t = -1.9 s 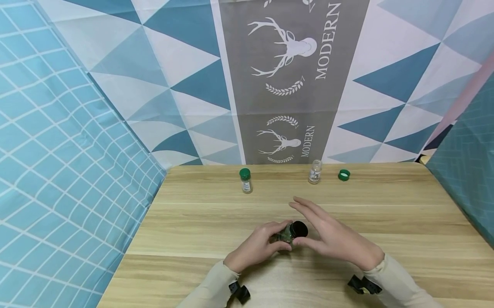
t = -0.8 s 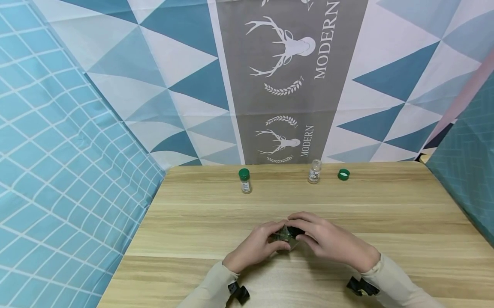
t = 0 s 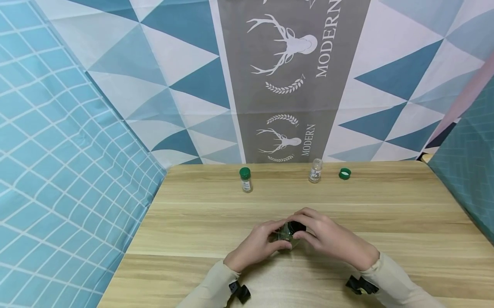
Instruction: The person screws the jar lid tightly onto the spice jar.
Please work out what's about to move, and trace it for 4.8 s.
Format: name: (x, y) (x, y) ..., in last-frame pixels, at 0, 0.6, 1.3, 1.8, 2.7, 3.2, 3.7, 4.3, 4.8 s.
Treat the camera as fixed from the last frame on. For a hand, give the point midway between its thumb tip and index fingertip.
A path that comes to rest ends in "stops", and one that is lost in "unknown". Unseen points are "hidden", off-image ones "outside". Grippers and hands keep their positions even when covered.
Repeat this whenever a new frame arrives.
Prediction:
glass jar of green herbs: (285, 234) (285, 236) (282, 235) (281, 226) (278, 201) (274, 187) (273, 184) stops
black jar lid: (297, 228) (292, 226) (284, 222) (283, 213) (279, 189) (275, 177) (274, 172) stops
left hand: (290, 233) (286, 235) (282, 235) (280, 224) (273, 195) (267, 186) (266, 180) (266, 179) (263, 185)
right hand: (286, 230) (282, 227) (281, 229) (281, 220) (278, 195) (275, 182) (272, 178) stops

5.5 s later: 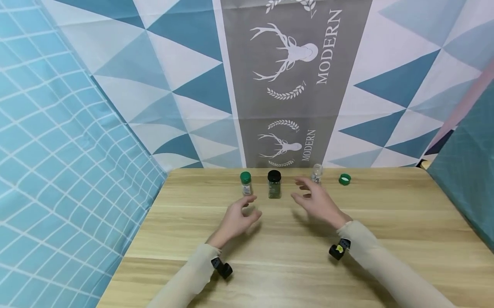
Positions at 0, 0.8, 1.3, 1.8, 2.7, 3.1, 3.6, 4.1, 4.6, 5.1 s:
small clear spice jar with white label: (316, 174) (316, 174) (316, 174) (316, 174) (313, 181) (311, 186) (308, 194) (302, 206) (296, 219) (291, 226)
left hand: (254, 205) (255, 205) (278, 213) (294, 225) (293, 231) (292, 230) (287, 225) (286, 221) (284, 222) (288, 226)
right hand: (289, 187) (316, 189) (320, 175) (318, 171) (310, 175) (306, 183) (304, 192) (297, 206) (290, 219) (285, 229)

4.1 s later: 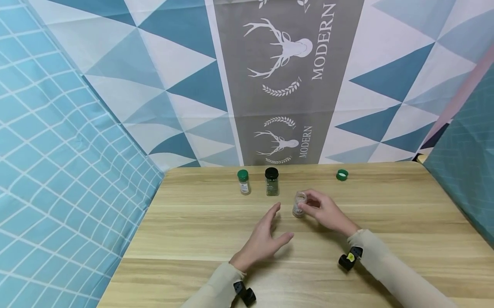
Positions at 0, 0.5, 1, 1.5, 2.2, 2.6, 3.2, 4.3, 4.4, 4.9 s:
small clear spice jar with white label: (299, 204) (293, 216) (289, 224) (286, 229) (284, 235) (283, 238) stops
left hand: (283, 218) (282, 219) (286, 224) (289, 232) (287, 241) (288, 243) (288, 248) stops
right hand: (295, 203) (288, 216) (282, 227) (279, 232) (278, 237) (278, 243) (279, 245) (319, 200) (324, 192) (344, 171)

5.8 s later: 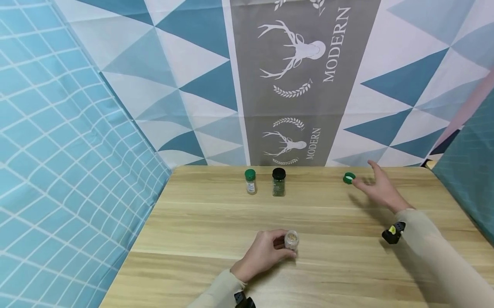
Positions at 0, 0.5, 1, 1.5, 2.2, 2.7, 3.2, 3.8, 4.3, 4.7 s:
green jar lid: (349, 178) (349, 178) (349, 178) (349, 177) (351, 180) (352, 182) (349, 187) (342, 196) (334, 203) (330, 207)
right hand: (360, 170) (351, 172) (345, 171) (344, 175) (346, 179) (346, 182) (344, 186) (336, 196) (329, 204) (324, 208)

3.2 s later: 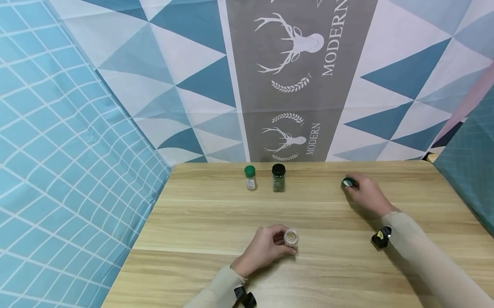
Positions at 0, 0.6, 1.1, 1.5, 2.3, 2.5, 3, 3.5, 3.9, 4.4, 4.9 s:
green jar lid: (349, 183) (341, 191) (333, 199) (329, 203) (326, 210) (323, 211) (322, 213) (321, 218) (318, 222) (314, 226) (315, 227)
right hand: (344, 182) (337, 192) (329, 200) (324, 204) (321, 212) (318, 214) (317, 215) (316, 219) (313, 223) (309, 229) (310, 230)

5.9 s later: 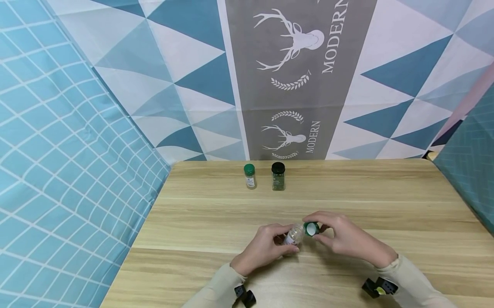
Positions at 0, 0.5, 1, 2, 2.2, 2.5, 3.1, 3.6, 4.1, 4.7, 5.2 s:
green jar lid: (311, 228) (309, 226) (305, 226) (301, 229) (301, 229) (300, 229) (300, 227) (301, 229) stops
right hand: (305, 232) (301, 230) (297, 230) (295, 231) (294, 232) (292, 233) (290, 230) (294, 219) (288, 234) (298, 235) (296, 234)

